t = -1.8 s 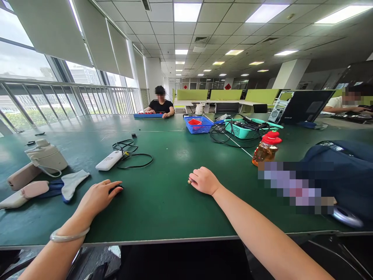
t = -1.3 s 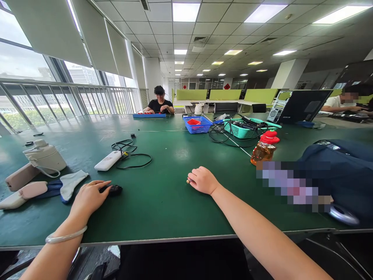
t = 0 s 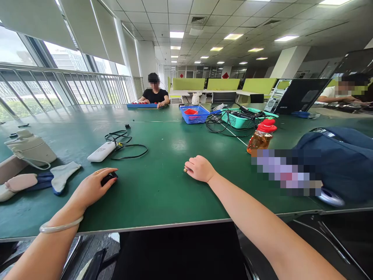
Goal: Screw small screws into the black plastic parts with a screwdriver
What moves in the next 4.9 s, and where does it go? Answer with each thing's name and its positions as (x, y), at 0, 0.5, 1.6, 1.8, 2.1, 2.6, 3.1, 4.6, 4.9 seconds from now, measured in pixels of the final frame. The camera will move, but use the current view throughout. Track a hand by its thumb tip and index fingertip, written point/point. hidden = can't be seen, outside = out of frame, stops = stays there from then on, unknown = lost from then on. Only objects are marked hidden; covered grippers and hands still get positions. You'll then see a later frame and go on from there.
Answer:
small silver screwdriver: (185, 170) (186, 170) (185, 170) (185, 170) (188, 169) (189, 163) (183, 175) (187, 166) (196, 157)
black plastic part: (110, 177) (109, 176) (112, 178) (117, 175) (153, 170) (178, 161) stops
left hand: (116, 178)/(117, 170) (114, 175)/(114, 167) (115, 180)/(116, 172) (120, 179)/(120, 171) (154, 172)/(157, 166) (179, 164)/(180, 154) stops
right hand: (186, 167)/(188, 168) (186, 167)/(189, 168) (186, 167)/(189, 169) (186, 167)/(188, 168) (185, 166)/(189, 168) (184, 166)/(187, 166) (177, 180)/(184, 178) (182, 166)/(184, 168) (193, 152)/(192, 159)

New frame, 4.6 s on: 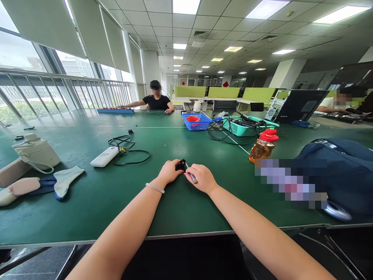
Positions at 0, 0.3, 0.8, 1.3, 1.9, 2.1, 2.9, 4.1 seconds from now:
small silver screwdriver: (191, 173) (200, 165) (195, 158) (198, 160) (197, 160) (196, 159) (189, 162) (195, 160)
right hand: (186, 173)/(187, 176) (197, 160)/(196, 167) (193, 147)/(192, 160) (193, 151)/(193, 164) (197, 148)/(194, 163) (188, 152)/(190, 166) (179, 157)/(187, 168) (189, 152)/(192, 163)

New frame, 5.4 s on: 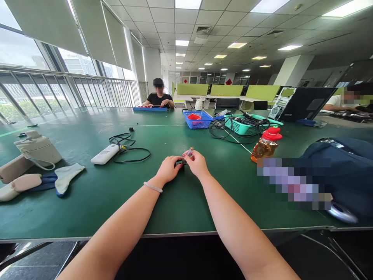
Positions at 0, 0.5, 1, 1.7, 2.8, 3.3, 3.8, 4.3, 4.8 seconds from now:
small silver screwdriver: (188, 154) (199, 151) (200, 152) (197, 153) (192, 158) (196, 159) (199, 159) (196, 161) (195, 160)
black plastic part: (180, 163) (180, 167) (180, 167) (179, 167) (181, 170) (182, 171) (181, 175) (143, 193) (109, 182)
black plastic part: (187, 159) (187, 159) (187, 159) (187, 159) hidden hidden hidden hidden (120, 175)
left hand: (181, 165)/(183, 159) (173, 163)/(177, 160) (175, 160)/(173, 164) (183, 167)/(182, 166) (188, 174)/(185, 165) (190, 176)/(186, 172) (183, 176)/(186, 173) (151, 193)/(158, 190) (117, 183)/(118, 175)
right hand: (184, 154)/(184, 156) (199, 148)/(198, 147) (198, 152)/(196, 150) (197, 153)/(195, 151) (191, 150)/(191, 154) (197, 149)/(196, 153) (199, 149)/(198, 152) (197, 149)/(195, 153) (194, 150)/(192, 154)

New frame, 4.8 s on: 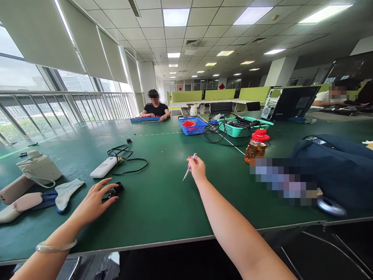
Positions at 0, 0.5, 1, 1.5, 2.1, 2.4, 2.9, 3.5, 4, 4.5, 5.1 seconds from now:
black plastic part: (109, 194) (111, 199) (112, 183) (113, 185) (113, 185) (114, 186) (113, 186) (113, 189) (112, 187) (114, 188) (111, 188)
left hand: (116, 195)/(117, 187) (114, 200)/(115, 196) (118, 182)/(119, 177) (118, 184)/(119, 179) (118, 183)/(119, 179) (119, 184)/(120, 181) (119, 185)/(119, 181) (122, 186)/(121, 182) (121, 185)/(118, 181) (122, 186)/(119, 184) (119, 184)/(117, 184)

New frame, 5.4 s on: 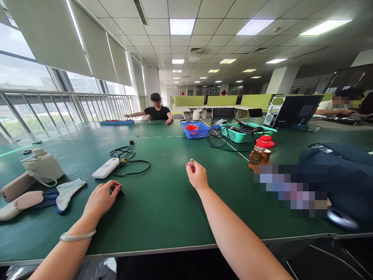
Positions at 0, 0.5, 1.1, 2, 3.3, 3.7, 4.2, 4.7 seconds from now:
left hand: (121, 185)/(119, 186) (123, 186)/(118, 186) (123, 187)/(120, 187) (122, 186)/(121, 186) (125, 187)/(120, 187) (124, 186)/(120, 185) (124, 186)/(120, 187) (125, 192)/(121, 183)

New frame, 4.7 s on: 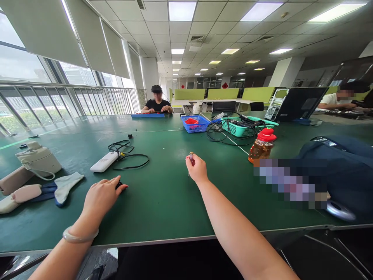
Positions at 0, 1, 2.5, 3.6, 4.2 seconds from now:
black plastic part: (118, 184) (114, 181) (105, 192) (112, 191) (114, 190)
left hand: (123, 185)/(119, 177) (123, 175)/(116, 181) (106, 192)/(108, 186) (120, 195)/(123, 187) (117, 194)/(125, 180)

